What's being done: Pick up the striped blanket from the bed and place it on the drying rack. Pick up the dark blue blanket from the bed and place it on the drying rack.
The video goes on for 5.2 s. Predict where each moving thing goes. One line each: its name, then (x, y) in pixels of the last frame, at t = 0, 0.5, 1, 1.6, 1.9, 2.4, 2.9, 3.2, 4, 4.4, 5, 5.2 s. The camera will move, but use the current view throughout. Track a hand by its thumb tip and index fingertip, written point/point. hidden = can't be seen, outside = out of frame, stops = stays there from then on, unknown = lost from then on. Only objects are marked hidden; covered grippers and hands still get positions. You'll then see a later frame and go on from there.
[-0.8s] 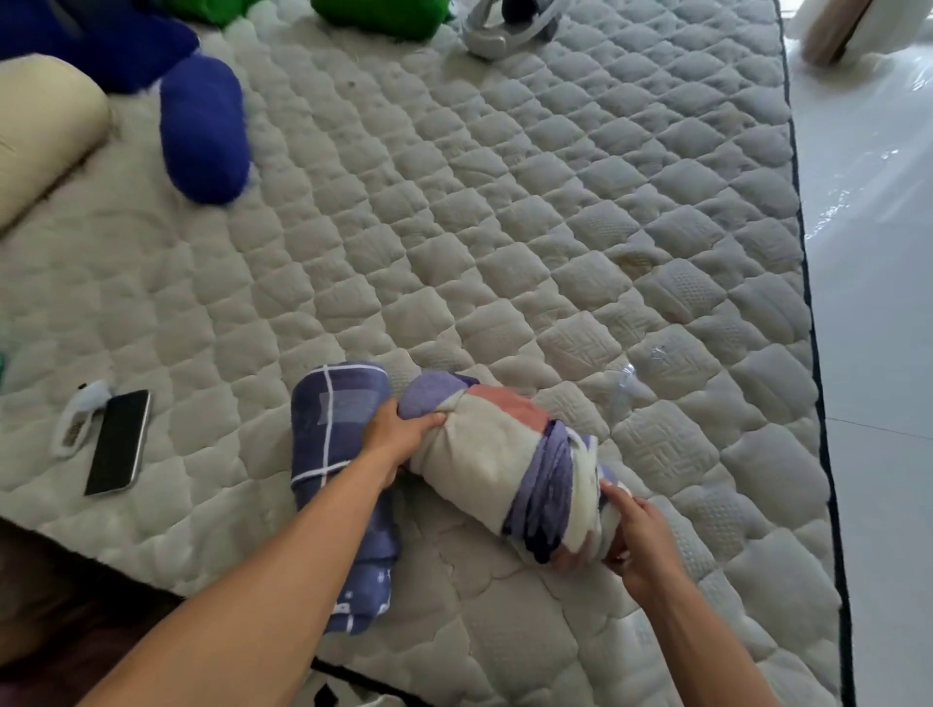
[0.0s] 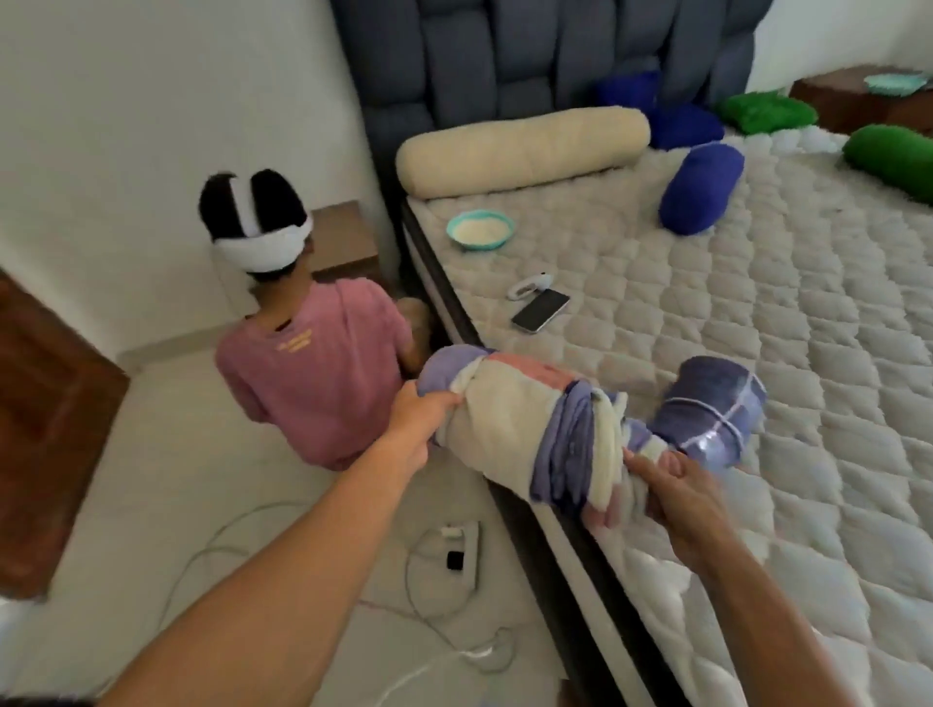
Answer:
rolled purple, cream and pink striped blanket: (532, 431) outside outside outside outside outside outside stops
rolled dark blue blanket with white lines: (709, 414) (709, 414) (709, 414) (709, 414) (709, 414) (709, 414) (709, 414) (709, 414) (709, 414) (703, 424) (632, 463) (535, 478)
left hand: (464, 392)/(440, 381) outside outside outside outside outside (130, 554)/(139, 543) (317, 522)/(309, 525) (680, 455)/(665, 482) (692, 435)/(660, 471) (575, 438)/(541, 448) (466, 459)/(428, 464)
right hand: (622, 454)/(628, 456) (111, 706)/(150, 650) outside outside outside outside (224, 544)/(244, 527) (452, 587)/(452, 581) (757, 418)/(767, 423) (711, 370)/(739, 367) (666, 429)/(672, 445) (585, 434)/(587, 452)

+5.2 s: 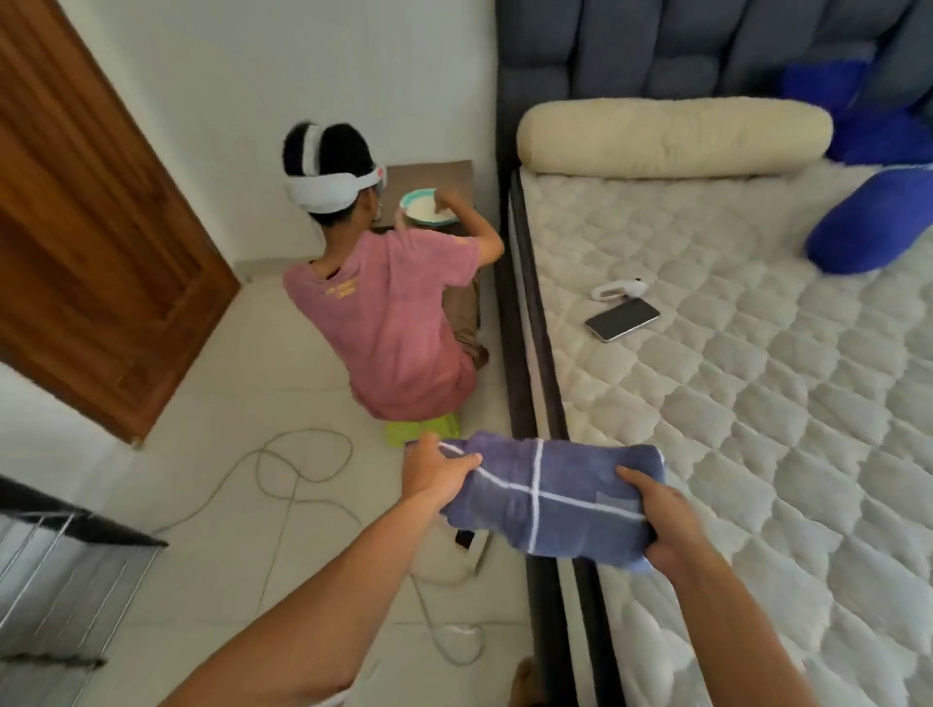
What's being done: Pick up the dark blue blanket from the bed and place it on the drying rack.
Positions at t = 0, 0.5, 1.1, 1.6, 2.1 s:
rolled dark blue blanket with white lines: (545, 496) (76, 648) outside outside outside
left hand: (481, 453)/(445, 445) outside outside outside outside
right hand: (616, 469)/(612, 489) (152, 584)/(148, 609) outside outside outside

